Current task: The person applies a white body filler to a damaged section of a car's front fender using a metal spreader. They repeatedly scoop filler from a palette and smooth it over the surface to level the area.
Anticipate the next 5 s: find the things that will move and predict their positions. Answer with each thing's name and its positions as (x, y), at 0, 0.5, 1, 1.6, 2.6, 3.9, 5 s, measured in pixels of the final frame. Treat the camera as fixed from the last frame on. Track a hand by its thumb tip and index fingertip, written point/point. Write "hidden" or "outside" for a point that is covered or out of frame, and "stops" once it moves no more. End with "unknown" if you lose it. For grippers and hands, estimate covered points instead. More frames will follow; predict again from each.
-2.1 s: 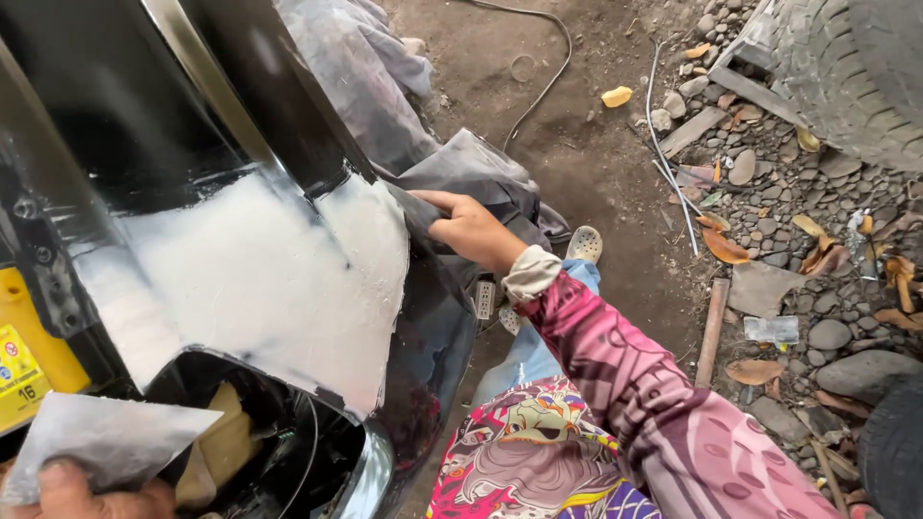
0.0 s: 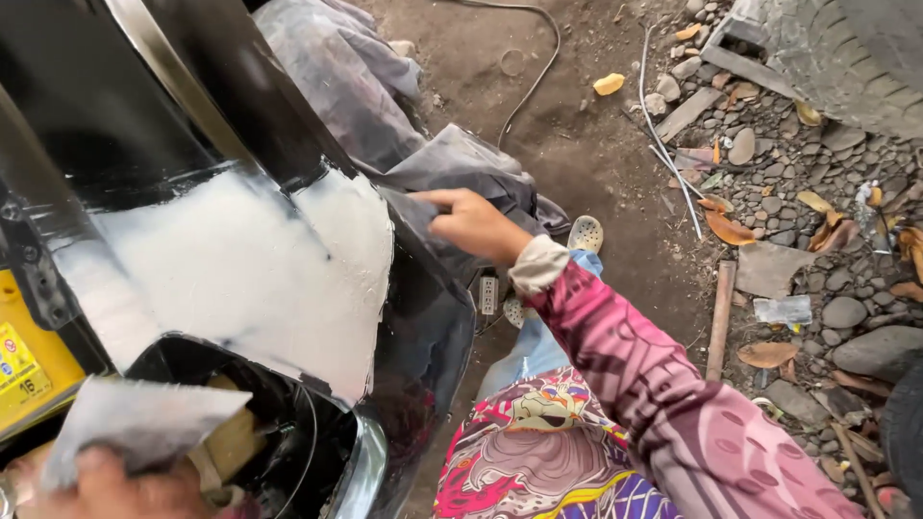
gray metal filler spreader: hidden (190, 418) (196, 427) (318, 443) (393, 486) (431, 495) (456, 512)
gray metal filler spreader: (408, 211) (406, 243) (410, 239) (413, 308) (448, 415) (375, 279) (516, 514)
right hand: (437, 237)/(406, 208) (434, 256)/(409, 224) (426, 270)/(403, 233) (436, 346)/(398, 294) (505, 400)/(446, 401) (377, 310)/(345, 270) outside

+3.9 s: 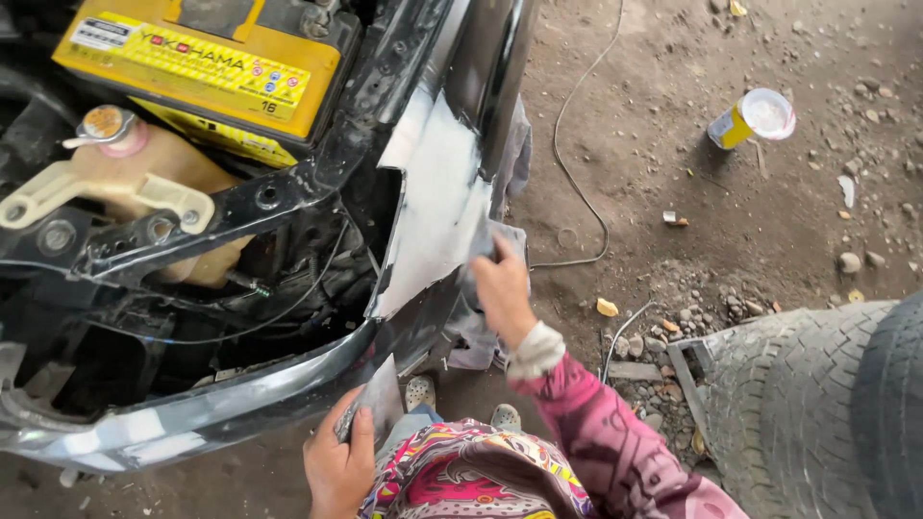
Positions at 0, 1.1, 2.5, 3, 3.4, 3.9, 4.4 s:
gray metal filler spreader: (378, 401) (432, 403) (418, 449) (369, 450) outside (384, 489) (422, 463)
gray metal filler spreader: (483, 245) (472, 433) (481, 385) (467, 438) (383, 432) outside (422, 409)
left hand: (364, 406)/(359, 387) (411, 444)/(399, 393) (398, 468)/(397, 432) (348, 444)/(372, 419) (420, 474)/(446, 466) (369, 456)/(412, 456) (387, 472)/(409, 449)
right hand: (469, 261)/(468, 225) (494, 490)/(457, 463) (489, 413)/(477, 384) (467, 474)/(459, 432) (428, 456)/(394, 441) (453, 507)/(431, 460) (452, 434)/(442, 396)

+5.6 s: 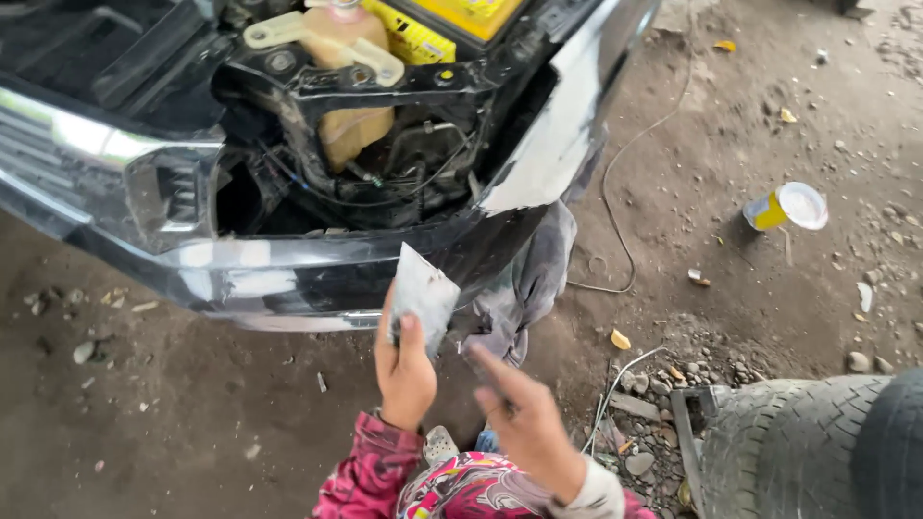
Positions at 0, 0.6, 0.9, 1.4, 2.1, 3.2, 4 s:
gray metal filler spreader: (423, 296) (506, 395) (444, 334) (467, 335) (537, 398) (535, 272) (492, 104)
gray metal filler spreader: (487, 375) (562, 292) (517, 390) (557, 337) (670, 377) (570, 250) (551, 300)
left hand: (415, 314)/(412, 278) (498, 400)/(505, 383) (451, 354)/(451, 343) (439, 308)/(441, 305) (534, 372)/(537, 355) (509, 249)/(530, 265) (485, 87)/(490, 91)
right hand: (485, 389)/(484, 346) (573, 290)/(600, 253) (522, 371)/(531, 326) (562, 356)/(579, 337) (676, 394)/(677, 398) (566, 308)/(554, 295) (533, 296)/(528, 291)

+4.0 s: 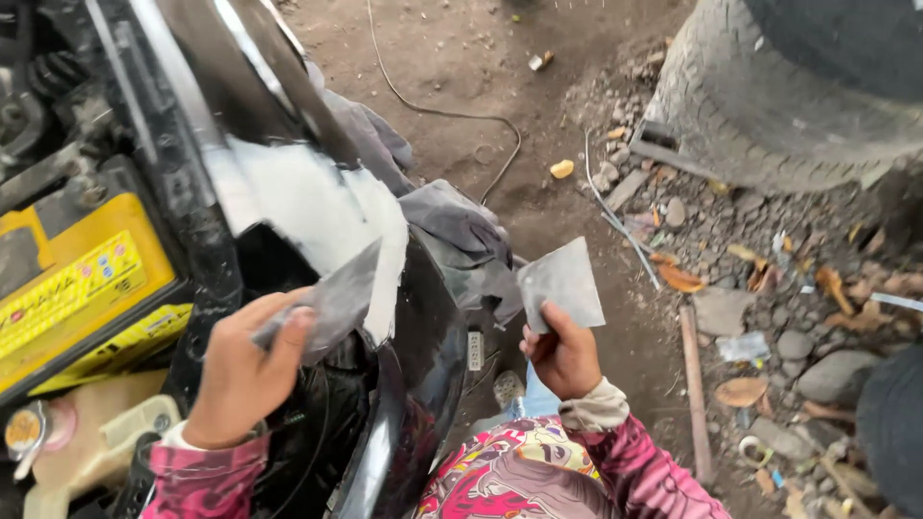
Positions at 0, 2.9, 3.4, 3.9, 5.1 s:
gray metal filler spreader: (335, 300) hidden hidden (394, 210) (452, 151)
gray metal filler spreader: (561, 287) (472, 199) (479, 196) (483, 195) (495, 209)
right hand: (549, 305)/(539, 304) (469, 202)/(462, 211) (473, 200)/(467, 208) (477, 206)/(472, 214) (482, 221)/(484, 212)

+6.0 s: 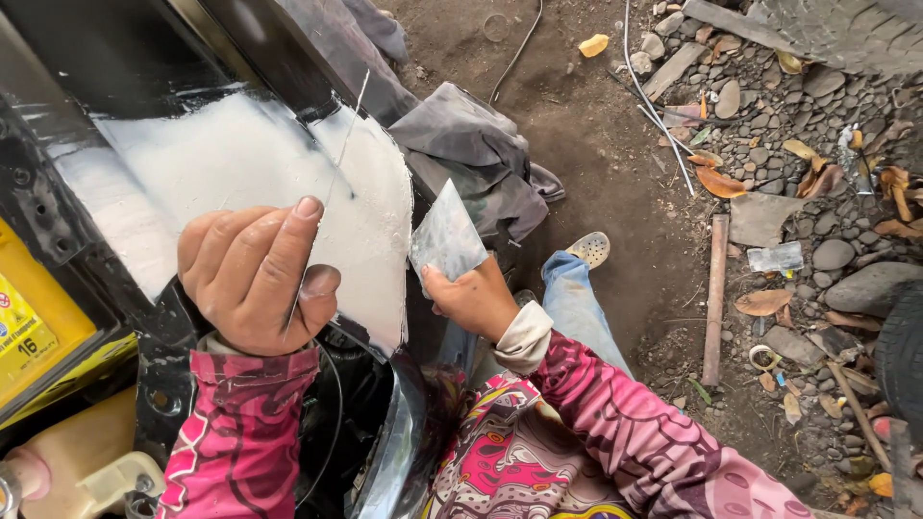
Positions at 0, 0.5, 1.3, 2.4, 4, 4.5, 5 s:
gray metal filler spreader: (329, 195) (323, 185) (315, 193) (592, 249) (596, 240) (406, 399) (387, 440)
gray metal filler spreader: (447, 236) (441, 254) (441, 290) (641, 159) hidden hidden hidden
left hand: (324, 248)/(312, 197) (320, 246)/(306, 190) (314, 252)/(300, 195) (602, 308)/(592, 265) (577, 272)/(577, 248) (440, 448)/(410, 433) (397, 451)/(363, 462)
right hand: (424, 269)/(429, 273) (420, 288)/(424, 292) (422, 328)/(421, 303) (635, 191)/(603, 198) unknown

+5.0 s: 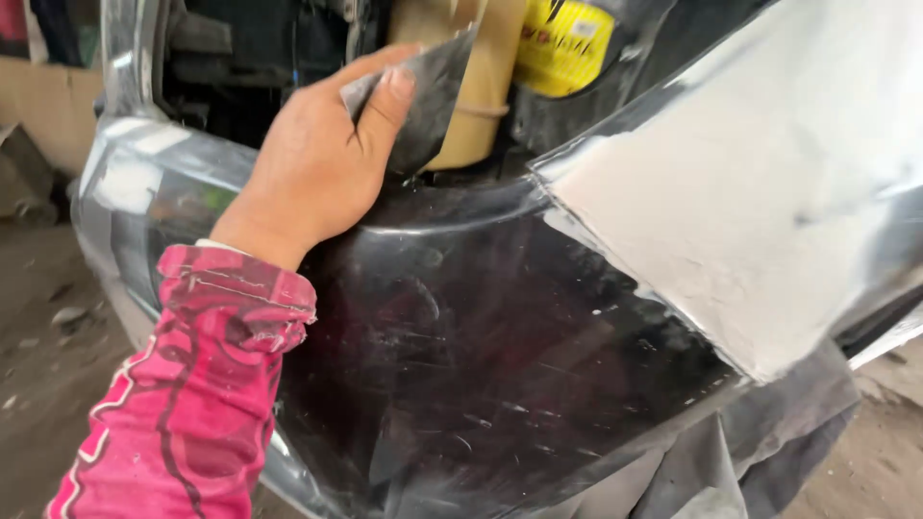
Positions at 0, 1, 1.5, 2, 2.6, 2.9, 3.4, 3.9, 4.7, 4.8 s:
gray metal filler spreader: (421, 104) (433, 150) (447, 158) (447, 156) (442, 150) (441, 150) (440, 146) (433, 143) stops
gray metal filler spreader: hidden (715, 407) (691, 396) (711, 415) (699, 415) (708, 420) (730, 433) (726, 437) (743, 449) (741, 446)
left hand: (409, 83)/(414, 56) (419, 132)/(420, 109) (429, 132)/(428, 118) (425, 129)/(425, 124) (419, 126)/(414, 124) (417, 123)/(414, 124) (416, 122)/(411, 123) (409, 119)/(402, 123) stops
right hand: outside/(760, 480) (661, 372)/(671, 344) (664, 378)/(670, 333) (677, 394)/(683, 344) (676, 399)/(680, 346) (681, 399)/(687, 345) (689, 393)/(692, 350) (691, 410)/(696, 360) (703, 418)/(706, 378) (703, 421)/(705, 375)

